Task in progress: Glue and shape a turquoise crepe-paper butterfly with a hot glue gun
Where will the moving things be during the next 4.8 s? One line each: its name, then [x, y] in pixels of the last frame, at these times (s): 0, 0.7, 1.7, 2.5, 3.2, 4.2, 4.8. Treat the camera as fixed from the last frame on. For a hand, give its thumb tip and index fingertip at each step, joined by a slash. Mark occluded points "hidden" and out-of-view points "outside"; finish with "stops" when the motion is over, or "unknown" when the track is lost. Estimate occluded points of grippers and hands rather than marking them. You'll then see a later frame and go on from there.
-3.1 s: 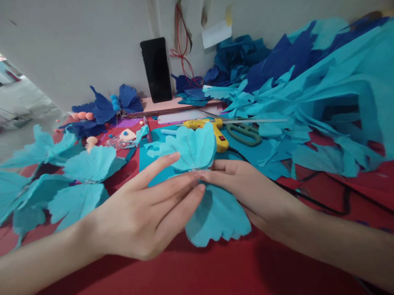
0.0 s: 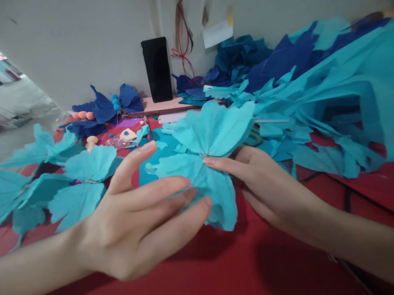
turquoise crepe-paper butterfly: [204, 157] [198, 166] [197, 169] [200, 166] [202, 164] [199, 172] [200, 169]
left hand: [187, 204]/[200, 204] [189, 210]/[201, 203] [191, 202]/[198, 195] [191, 213]/[204, 199] [194, 209]/[205, 200] [192, 230]/[196, 220] [198, 215]/[194, 217]
right hand: [198, 162]/[196, 148] [193, 168]/[194, 171] [194, 169]/[197, 172] [194, 166]/[193, 162] [196, 163]/[196, 155] [191, 175]/[190, 173] [194, 170]/[192, 166]

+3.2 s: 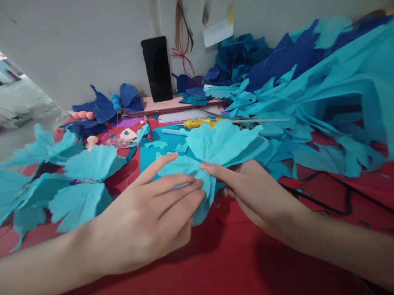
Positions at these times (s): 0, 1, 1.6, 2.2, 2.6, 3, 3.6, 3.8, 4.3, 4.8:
turquoise crepe-paper butterfly: [202, 163] [199, 172] [200, 169] [198, 172] [198, 171] [199, 169] [202, 166] [203, 163] [195, 167] [194, 164]
left hand: [194, 209]/[205, 199] [192, 230]/[196, 220] [198, 214]/[194, 217] [196, 218]/[198, 212] [192, 224]/[205, 206] [187, 228]/[204, 210] [188, 218]/[202, 205] [184, 215]/[201, 202] [187, 192]/[193, 187] [181, 203]/[193, 189]
right hand: [196, 163]/[196, 155] [191, 174]/[190, 173] [194, 170]/[192, 165] [192, 175]/[193, 170] [192, 173]/[195, 170] [194, 171]/[199, 168] [196, 166]/[203, 166] [198, 163]/[204, 164] [192, 173]/[193, 162] [190, 173]/[195, 171]

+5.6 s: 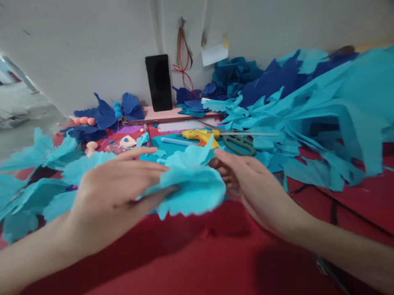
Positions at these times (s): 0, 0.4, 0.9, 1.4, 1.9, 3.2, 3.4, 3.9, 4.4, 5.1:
turquoise crepe-paper butterfly: [188, 176] [188, 198] [188, 189] [189, 184] [186, 191] [189, 184] [187, 189] [187, 195] [186, 199] [184, 207]
left hand: [170, 180]/[173, 192] [159, 162]/[151, 183] [157, 159]/[162, 165] [176, 175]/[170, 185] [178, 180]/[161, 187] [171, 171]/[144, 184] [172, 171]/[151, 180] [177, 185]/[167, 183] [177, 180]/[166, 184] [177, 185]/[150, 196]
right hand: [209, 150]/[210, 180] [190, 199]/[185, 183] [188, 196]/[188, 187] [188, 192]/[190, 184] [188, 191]/[191, 196] [196, 181]/[212, 201] [195, 187]/[205, 202] [192, 197]/[201, 213] [193, 197]/[204, 214] [185, 207]/[186, 217]

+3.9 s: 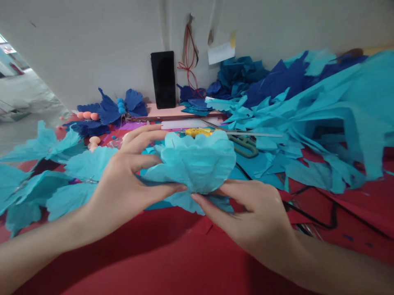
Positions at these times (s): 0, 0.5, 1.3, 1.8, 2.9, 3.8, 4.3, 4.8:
turquoise crepe-paper butterfly: [193, 190] [192, 194] [189, 202] [190, 209] [185, 219] [184, 221] [187, 230] [184, 231]
left hand: [183, 180]/[172, 178] [184, 174]/[171, 178] [183, 180]/[156, 189] [193, 193]/[181, 191] [188, 187]/[161, 194] [186, 176]/[166, 196] [193, 211]/[179, 212] [198, 203]/[183, 211]
right hand: [197, 192]/[206, 208] [198, 193]/[209, 209] [189, 202]/[191, 212] unknown

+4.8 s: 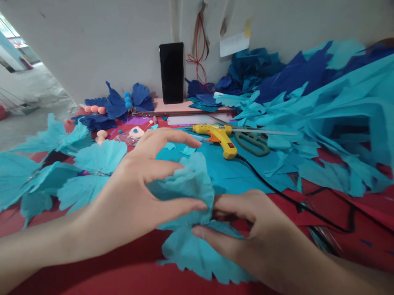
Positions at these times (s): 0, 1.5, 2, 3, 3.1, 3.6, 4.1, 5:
turquoise crepe-paper butterfly: [194, 225] [179, 193] [197, 166] [194, 181] [195, 179] [192, 194] [191, 201] [206, 172]
left hand: [209, 197]/[193, 204] [167, 125]/[169, 145] [171, 138]/[150, 161] [169, 141]/[167, 144] [162, 130]/[169, 133] [178, 148]/[172, 154] [194, 168]/[187, 151] [164, 168]/[184, 174]
right hand: [195, 223]/[201, 237] [181, 201]/[187, 201] [196, 174]/[198, 168] [191, 188]/[205, 189] [193, 185]/[204, 188] [194, 194]/[197, 204] [193, 199]/[210, 212] [206, 173]/[202, 171]

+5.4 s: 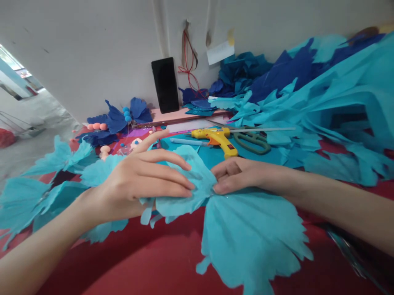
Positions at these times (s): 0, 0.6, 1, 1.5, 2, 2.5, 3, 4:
turquoise crepe-paper butterfly: [210, 193] [209, 184] [206, 175] [208, 179] [205, 183] [213, 179] [214, 174] [212, 175]
left hand: [183, 194]/[193, 206] [187, 199]/[202, 206] [190, 189]/[197, 190] [191, 191]/[200, 191] [190, 194]/[201, 194] [195, 192]/[213, 188] [194, 189]/[211, 184] [193, 188]/[204, 186]
right hand: [209, 192]/[206, 193] [208, 188]/[206, 180] [200, 174]/[189, 166] [208, 182]/[199, 169] [206, 189]/[205, 176] [206, 178]/[209, 173] [209, 172]/[205, 164] [205, 170]/[191, 159]

